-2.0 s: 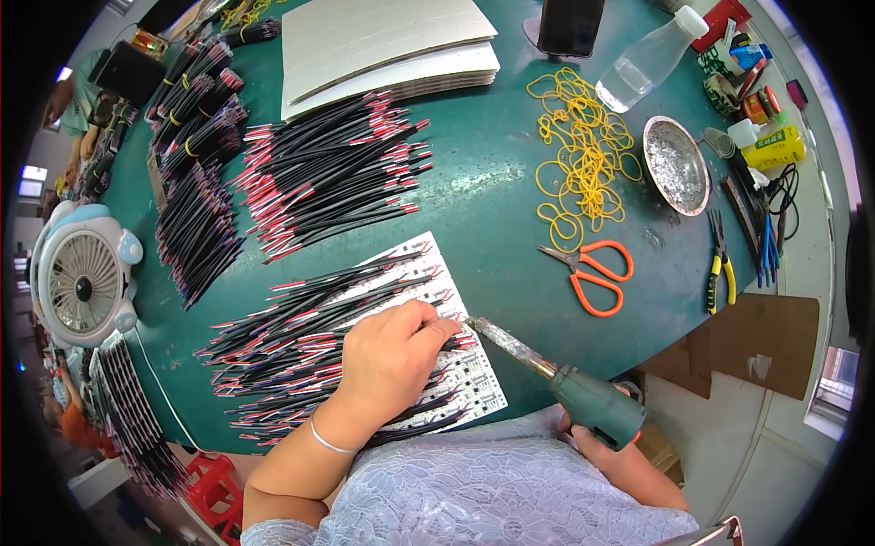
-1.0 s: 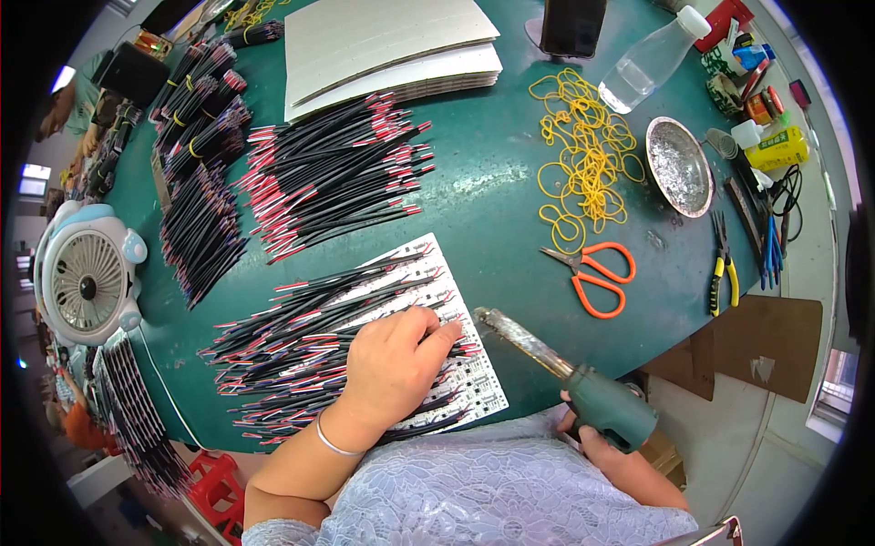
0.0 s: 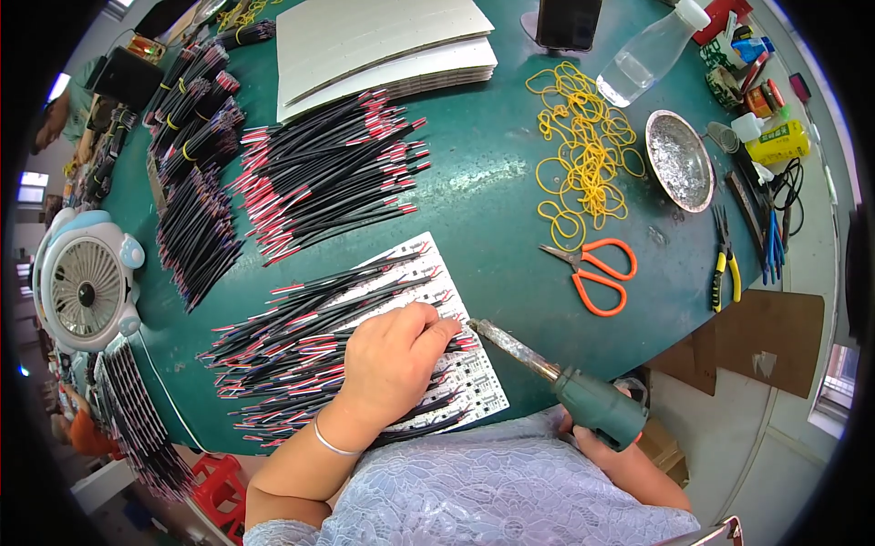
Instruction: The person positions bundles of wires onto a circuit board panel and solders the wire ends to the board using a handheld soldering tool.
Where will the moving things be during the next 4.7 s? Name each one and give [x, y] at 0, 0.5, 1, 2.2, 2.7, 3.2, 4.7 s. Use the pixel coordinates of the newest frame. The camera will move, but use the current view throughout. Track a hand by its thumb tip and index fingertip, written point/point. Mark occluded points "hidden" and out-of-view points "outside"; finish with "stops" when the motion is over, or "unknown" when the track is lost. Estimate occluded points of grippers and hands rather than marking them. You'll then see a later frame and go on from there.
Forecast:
green soldering gun: [573, 388] [611, 389] [595, 392] [573, 394] [590, 392] [579, 396] [586, 404]
small bundle of black wires with red and white ends: [338, 355] [335, 358] [343, 387] [352, 378] stops
left hand: [431, 341]/[452, 330] [426, 349]/[449, 327] [440, 368]/[450, 347] [449, 364]/[459, 348] [448, 363]/[458, 345] [452, 367]/[464, 349] [447, 366]/[462, 353]
right hand: [571, 423]/[564, 397] [590, 429]/[580, 393] [583, 435]/[571, 396] [563, 430]/[559, 404] [578, 426]/[571, 415] [567, 427]/[563, 412] [567, 426]/[568, 412]

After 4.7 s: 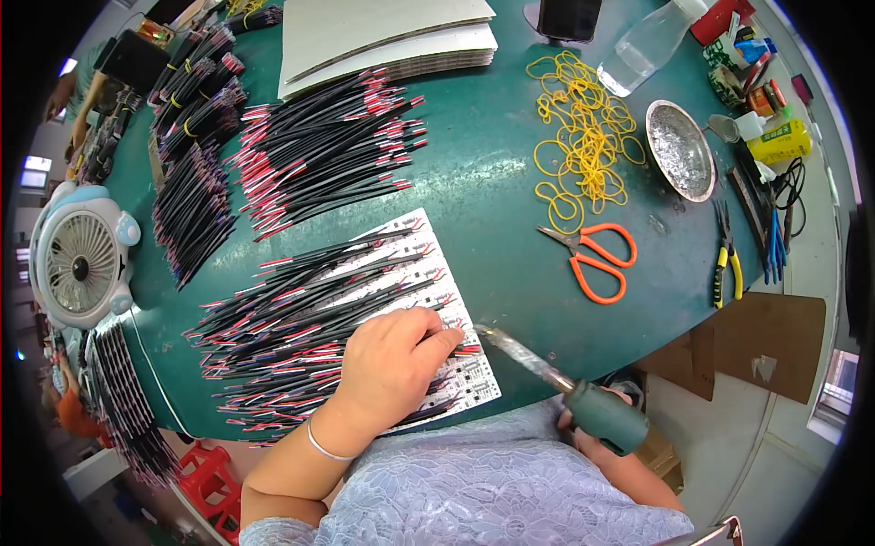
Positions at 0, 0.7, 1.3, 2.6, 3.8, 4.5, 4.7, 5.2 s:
green soldering gun: [582, 400] [596, 405] [585, 403] [577, 402] [577, 412] [579, 414] [576, 416] [600, 415]
small bundle of black wires with red and white ends: [336, 363] [342, 395] [346, 394] [348, 389] [347, 386] stops
left hand: [438, 352]/[453, 338] [445, 377]/[461, 354] [451, 374]/[462, 354] [450, 372]/[465, 351] [448, 367]/[464, 355] [443, 367]/[464, 356] [443, 367]/[464, 356] [443, 378]/[457, 360]
right hand: [562, 422]/[563, 408] [582, 429]/[578, 415] [570, 429]/[565, 419] [563, 427]/[559, 415] [565, 428]/[567, 417] [566, 434]/[566, 421] [561, 432]/[567, 416] [580, 434]/[575, 424]

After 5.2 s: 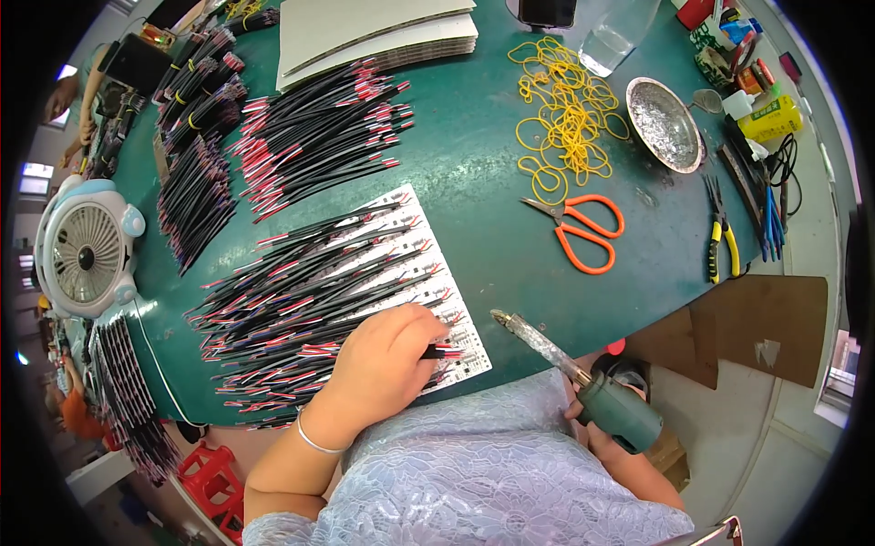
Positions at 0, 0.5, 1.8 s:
small bundle of black wires with red and white ends: [332, 360] [336, 385] [346, 381]
left hand: [434, 353]/[447, 332] [438, 371]/[451, 350] [448, 366]/[462, 347]

